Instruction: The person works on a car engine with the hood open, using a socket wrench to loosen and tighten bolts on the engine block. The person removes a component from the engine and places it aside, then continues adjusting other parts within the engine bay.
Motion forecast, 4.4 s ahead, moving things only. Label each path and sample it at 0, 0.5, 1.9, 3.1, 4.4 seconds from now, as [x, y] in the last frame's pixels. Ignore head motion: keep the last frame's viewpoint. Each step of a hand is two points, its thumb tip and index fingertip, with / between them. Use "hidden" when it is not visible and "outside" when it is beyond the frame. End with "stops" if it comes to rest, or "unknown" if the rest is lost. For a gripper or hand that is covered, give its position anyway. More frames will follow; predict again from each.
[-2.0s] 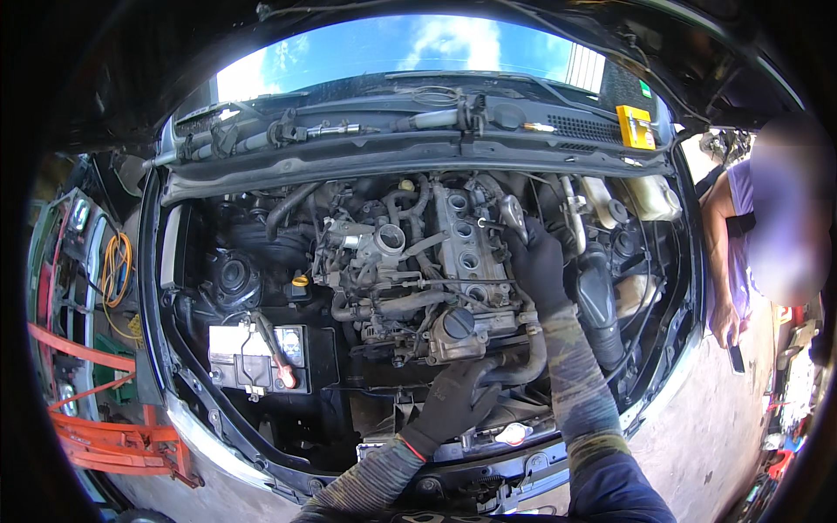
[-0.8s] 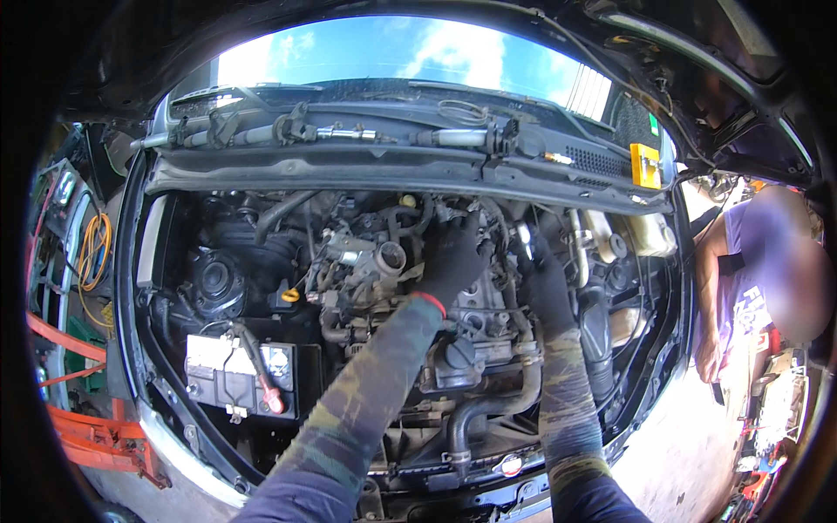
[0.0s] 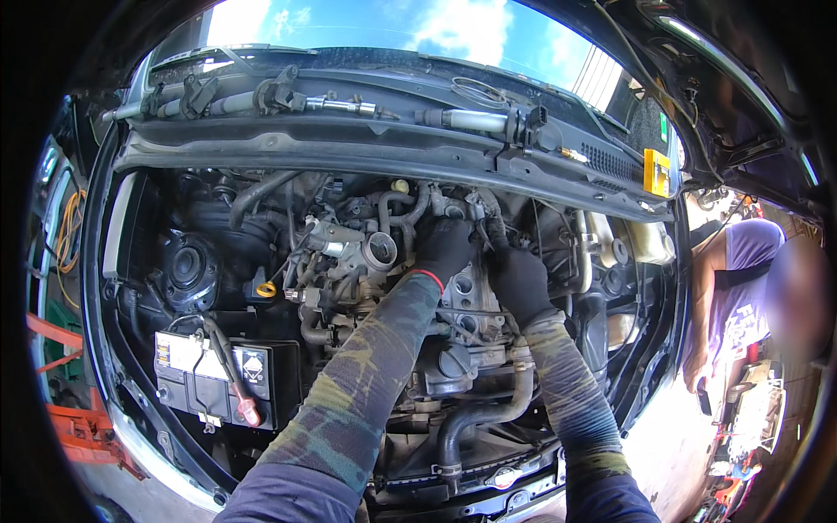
chrome ratchet socket wrench: [485, 246] [489, 237] [513, 243] [502, 257] [403, 246]
left hand: [478, 242]/[464, 237] [483, 242]/[464, 237] [496, 223]/[475, 222] [490, 218]/[480, 212] [441, 230]/[421, 206]
right hand: [490, 257]/[491, 227] [505, 248]/[494, 223] [517, 245]/[532, 237] [510, 280]/[526, 281] [558, 462]/[568, 454]

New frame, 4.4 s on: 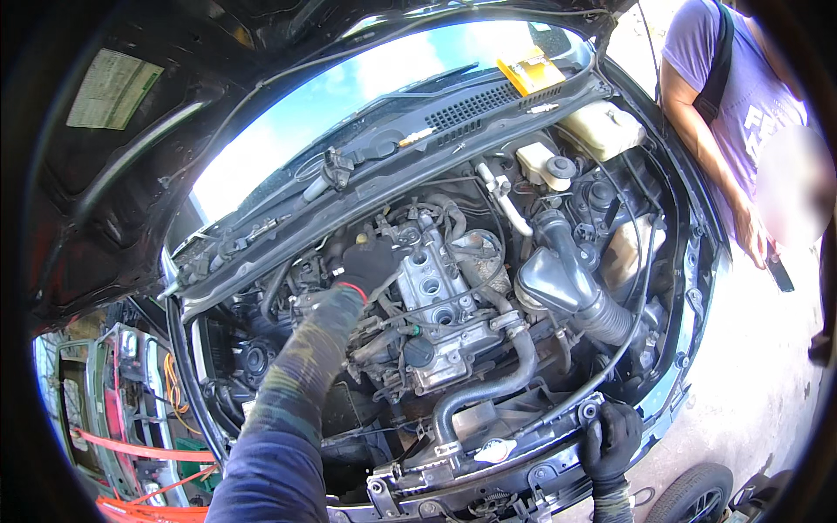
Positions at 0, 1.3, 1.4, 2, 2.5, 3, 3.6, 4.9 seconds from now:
chrome ratchet socket wrench: [386, 280] [375, 252] [375, 250] [400, 237] [404, 238] [402, 237] [400, 231] [403, 238]
left hand: [405, 252]/[385, 243] [413, 253]/[395, 235] [413, 255]/[401, 232] [409, 254]/[397, 229] [407, 250]/[394, 233] [407, 252]/[400, 228] stops

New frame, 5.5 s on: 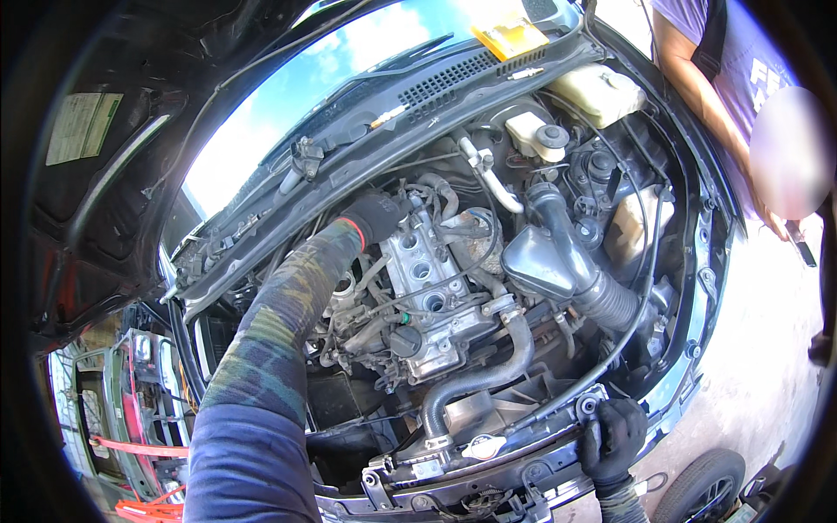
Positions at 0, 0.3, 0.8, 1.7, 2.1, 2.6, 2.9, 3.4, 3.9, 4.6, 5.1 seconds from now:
chrome ratchet socket wrench: [399, 209] [397, 270] [401, 222] [383, 278] [365, 275] hidden hidden hidden hidden hidden hidden
left hand: [396, 224]/[397, 206] [417, 229]/[401, 230] [401, 227]/[392, 211] [406, 240]/[406, 224] [400, 225]/[398, 207] [399, 221]/[405, 202] [412, 235]/[409, 223] [406, 230]/[390, 217] [392, 225]/[395, 220] [416, 240]/[418, 234] [413, 228]/[406, 223]

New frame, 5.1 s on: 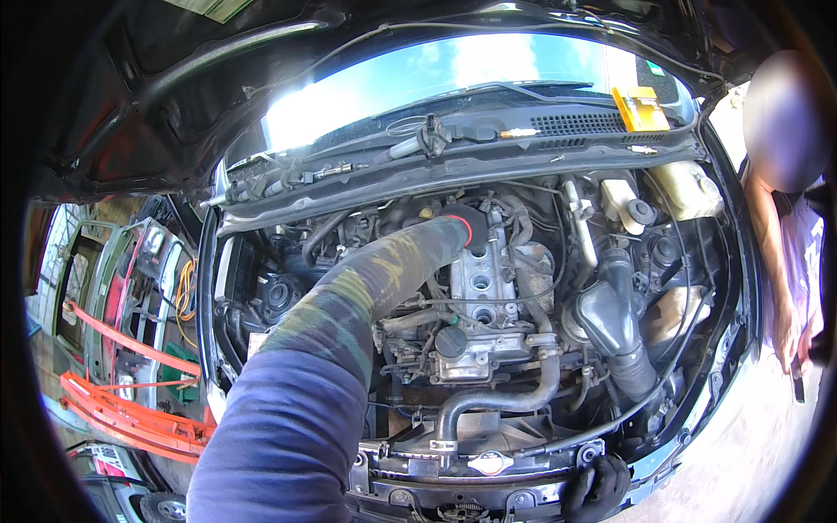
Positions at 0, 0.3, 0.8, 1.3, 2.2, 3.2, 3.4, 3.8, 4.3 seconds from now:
chrome ratchet socket wrench: hidden hidden hidden hidden [432, 268] [395, 239] [425, 274] hidden hidden
left hand: [481, 239]/[475, 232] [479, 227]/[475, 219] [474, 239]/[471, 229] [477, 248]/[467, 236] [475, 244]/[469, 235] [470, 235]/[475, 228] [472, 220]/[477, 229] [467, 232]/[479, 216] [479, 240]/[489, 234]
right hand: [593, 469]/[603, 461] [592, 470]/[605, 460] [588, 471]/[599, 462] [587, 472]/[598, 463] [584, 471]/[597, 463] [580, 473]/[592, 466] [570, 469]/[588, 459] [577, 463]/[593, 454] [593, 444]/[612, 434]

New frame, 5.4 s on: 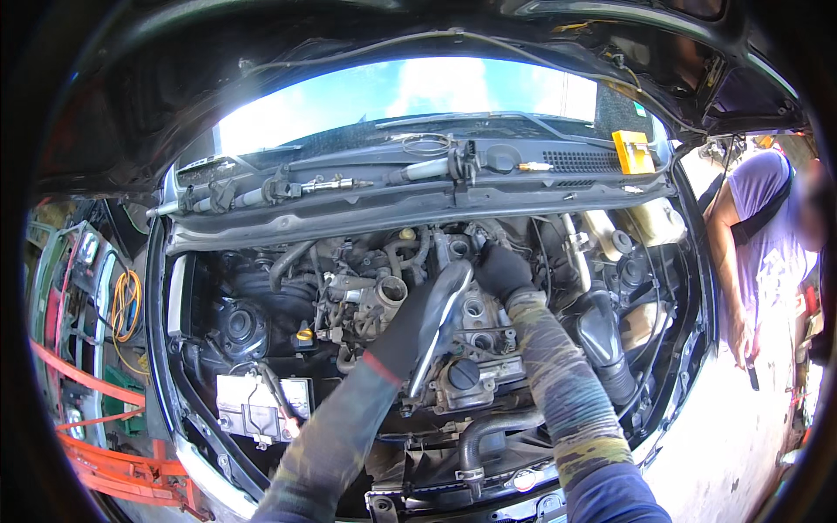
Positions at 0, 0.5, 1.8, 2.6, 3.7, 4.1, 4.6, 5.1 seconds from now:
chrome ratchet socket wrench: [438, 329] [428, 445] [452, 448] [458, 449] [465, 448] [469, 447] [463, 448] [461, 448]
left hand: [459, 263]/[461, 302] [445, 410]/[452, 434] [471, 415]/[478, 444] [477, 421]/[486, 434] [482, 425]/[489, 427] [488, 441]/[496, 414] [485, 443]/[492, 417] [483, 443]/[489, 420]
right hand: [473, 259]/[486, 260] [481, 258]/[492, 251] [474, 248]/[492, 246] [487, 243]/[497, 238] [482, 250]/[497, 244] [482, 249]/[500, 245] [485, 243]/[498, 241] [487, 250]/[501, 250]

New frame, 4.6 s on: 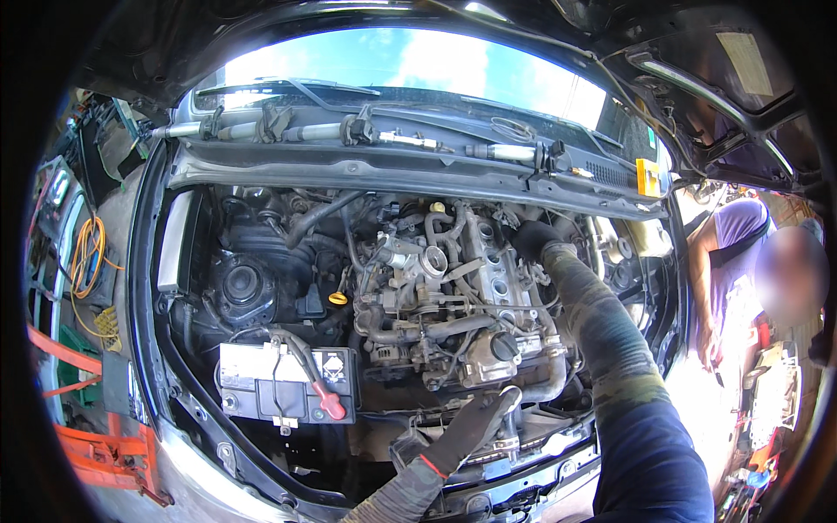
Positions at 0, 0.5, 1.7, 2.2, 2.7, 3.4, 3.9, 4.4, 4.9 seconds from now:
left hand: [507, 416]/[519, 390] [510, 415]/[517, 392] [502, 398]/[505, 412] [497, 402]/[502, 415] [501, 392]/[502, 416] [493, 412]/[499, 401] [515, 399]/[518, 396] [515, 396]/[516, 407] [515, 402]/[512, 403]
right hand: [505, 229]/[513, 230] [505, 236]/[515, 238] [487, 233]/[488, 224] [500, 231]/[505, 230] [497, 230]/[507, 235] [498, 238]/[500, 219] [508, 240]/[511, 235] [501, 240]/[497, 235] [505, 237]/[506, 229]

